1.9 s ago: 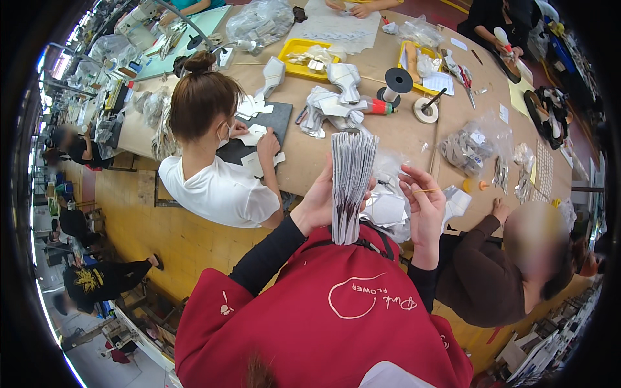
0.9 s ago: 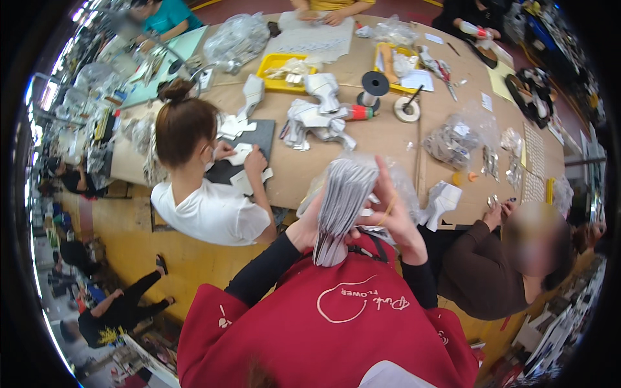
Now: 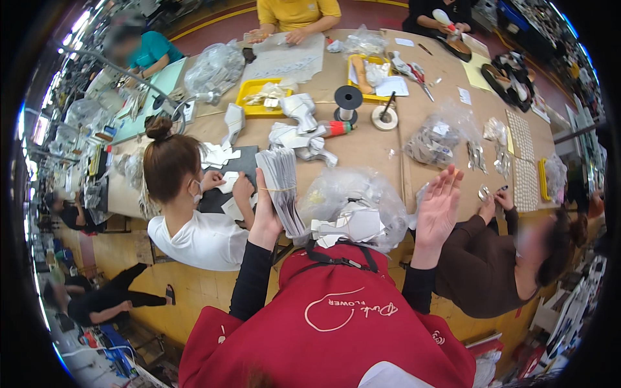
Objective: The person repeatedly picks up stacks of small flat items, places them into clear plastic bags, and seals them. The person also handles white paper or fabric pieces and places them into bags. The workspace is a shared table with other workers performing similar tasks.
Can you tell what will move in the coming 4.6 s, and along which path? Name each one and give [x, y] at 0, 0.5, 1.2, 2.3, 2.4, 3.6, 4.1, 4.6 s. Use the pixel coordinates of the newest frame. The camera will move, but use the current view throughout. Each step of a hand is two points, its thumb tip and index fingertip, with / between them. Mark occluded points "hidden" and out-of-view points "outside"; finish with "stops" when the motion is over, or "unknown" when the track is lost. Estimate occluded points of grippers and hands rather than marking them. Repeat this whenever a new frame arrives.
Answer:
stack of white shaped fabric pieces: [280, 189] [316, 194] [326, 186] [374, 203] [381, 194] [408, 171] stops
stack of white and gray shaped fabric pieces: hidden hidden hidden hidden hidden [352, 219] [358, 209] [358, 206]
large clear plastic bag of fabric pieces: [353, 207] [353, 207] [353, 207] [353, 207] [353, 207] [352, 184] [328, 175] [334, 176]
yellow rubber band: [278, 189] [318, 207] [317, 208] hidden hidden hidden hidden hidden
left hand: [258, 167]/[291, 169] [298, 179]/[319, 177] [295, 175]/[325, 172] [333, 217]/[339, 195] [327, 216]/[333, 193] [311, 196]/[323, 202] [280, 176]/[300, 183] [310, 198]/[307, 179]
right hand: [459, 193]/[457, 171] [342, 213]/[343, 209] [404, 180]/[406, 153] [385, 191]/[381, 183] [394, 184]/[387, 178] [359, 230]/[362, 204] [370, 234]/[378, 213] [366, 226]/[374, 207]

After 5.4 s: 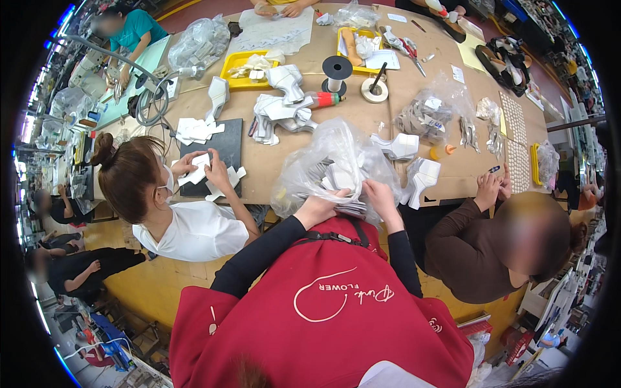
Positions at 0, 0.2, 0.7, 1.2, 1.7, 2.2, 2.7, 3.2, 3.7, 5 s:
stack of white and gray shaped fabric pieces: [343, 189] [341, 189] [313, 178] [305, 184] [248, 163] [304, 174] [308, 179] [311, 182] [318, 183] [286, 180]
large clear plastic bag of fabric pieces: [335, 167] [333, 167] [258, 200] stops
yellow rubber band: hidden hidden [318, 187] [310, 198] [332, 186] [356, 174] [391, 178] [378, 182] hidden hidden
left hand: [337, 208]/[347, 192] [335, 210]/[344, 196] [293, 170]/[307, 160] [297, 175]/[300, 162] [238, 157]/[234, 147] [305, 197]/[300, 173] [297, 197]/[322, 184] [303, 199]/[316, 184] [308, 193]/[311, 173] [274, 182]/[290, 170]
right hand: [366, 184]/[365, 183] [366, 169]/[367, 167] [346, 185]/[343, 173] [344, 214]/[345, 215] [333, 248]/[324, 244] [316, 194]/[328, 158] [363, 168]/[377, 147] [338, 180]/[350, 154] [347, 179]/[342, 169] [371, 175]/[359, 162]

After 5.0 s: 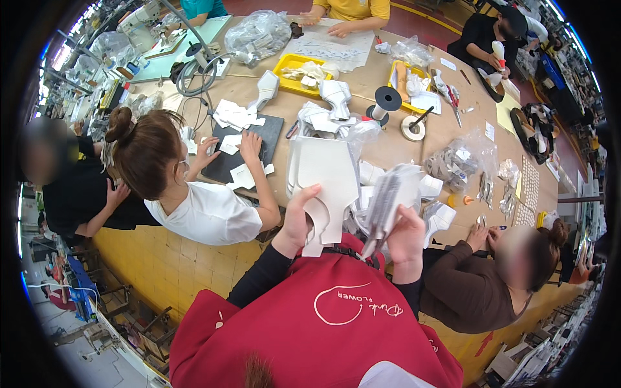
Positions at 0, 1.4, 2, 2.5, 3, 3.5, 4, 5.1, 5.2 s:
stack of white and gray shaped fabric pieces: [325, 189] [345, 209] [336, 191] [345, 185] [346, 203] [358, 208] [332, 201] [335, 204] [341, 194]
yellow rubber band: hidden hidden hidden [391, 204] [394, 188] [395, 203] [396, 185] hidden hidden
left hand: [315, 187]/[330, 180] [347, 255]/[357, 187] [353, 222]/[355, 204] [364, 220]/[366, 191] [348, 251]/[359, 224] [358, 246]/[358, 189] [333, 242]/[341, 225] [324, 194]/[337, 194] [321, 177]/[344, 184]
right hand: [404, 205]/[395, 191] [426, 185]/[431, 166] [413, 189]/[422, 166] [362, 214]/[375, 179] [354, 218]/[365, 174] [361, 220]/[371, 178] [360, 209]/[373, 168] [396, 197]/[399, 177] [414, 198]/[419, 178]

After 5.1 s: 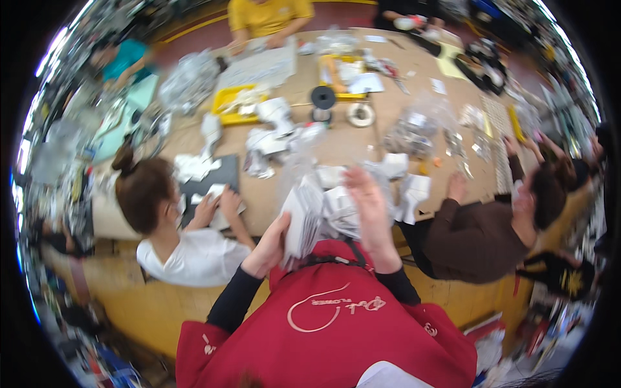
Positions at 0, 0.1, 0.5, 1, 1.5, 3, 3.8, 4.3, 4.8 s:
stack of white and gray shaped fabric pieces: [302, 218] [302, 208] [295, 205] [313, 224] [304, 222] [334, 202] [354, 193] [394, 164] [366, 175]
large clear plastic bag of fabric pieces: [335, 199] [335, 199] [335, 199] [335, 199] [335, 199] [335, 199] [335, 199] [347, 192] [333, 187]
yellow rubber band: hidden hidden hidden [341, 200] [365, 191] hidden hidden hidden hidden
left hand: [287, 213]/[302, 208] [278, 200]/[303, 197] [278, 189]/[311, 187] [288, 200]/[325, 202] [282, 212]/[316, 208] [323, 225]/[320, 190] [333, 217]/[317, 180] [309, 184]/[297, 169] [272, 193]/[274, 176]
right hand: [352, 193]/[350, 172] [370, 187]/[369, 165] [366, 196]/[368, 173] [311, 242]/[318, 179] [343, 202]/[344, 167] [363, 222]/[349, 167] [364, 199]/[368, 179] [398, 158]/[409, 151] [335, 197]/[332, 185]

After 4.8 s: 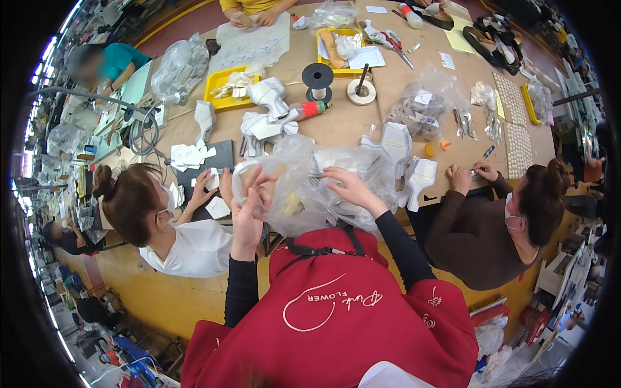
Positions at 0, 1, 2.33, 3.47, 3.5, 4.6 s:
thick stack of gray shaped fabric pieces: hidden [343, 191] [273, 181] [244, 184] [245, 186] [243, 213]
large clear plastic bag of fabric pieces: [315, 186] [299, 207] [267, 235] stops
left hand: [256, 189]/[259, 170] [268, 211]/[262, 181] [261, 190]/[269, 167] [221, 196]/[232, 176] [219, 196]/[230, 176] [225, 223]/[236, 199]
right hand: [332, 183]/[329, 170] [354, 209]/[359, 198] [328, 216]/[324, 211] [304, 241]/[312, 242] [304, 243]/[313, 244] [324, 239]/[339, 161]

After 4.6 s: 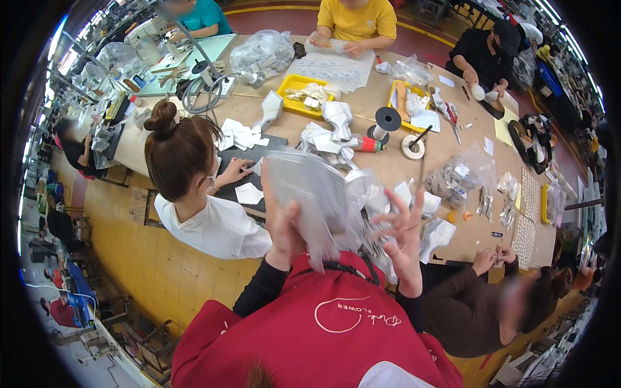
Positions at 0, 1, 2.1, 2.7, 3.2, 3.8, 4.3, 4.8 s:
thick stack of gray shaped fabric pieces: [309, 202] [349, 212] [358, 224] [365, 234] [365, 257] [368, 257] [372, 246] [369, 229]
yellow rubber band: hidden [386, 219] hidden hidden hidden [402, 224] [409, 224] [408, 201]
left hand: [292, 203]/[303, 188] [339, 200]/[329, 192] [357, 223]/[350, 199] [347, 214]/[369, 211] [361, 225]/[383, 230] [353, 288]/[378, 266] [360, 282]/[370, 254] [360, 276]/[371, 258]
right hand: [382, 246]/[410, 190] [347, 235]/[383, 189] [362, 226]/[385, 205] [366, 260]/[388, 205] [381, 275]/[374, 213] [382, 245]/[381, 227] [375, 264]/[376, 209] [379, 218]/[383, 184]

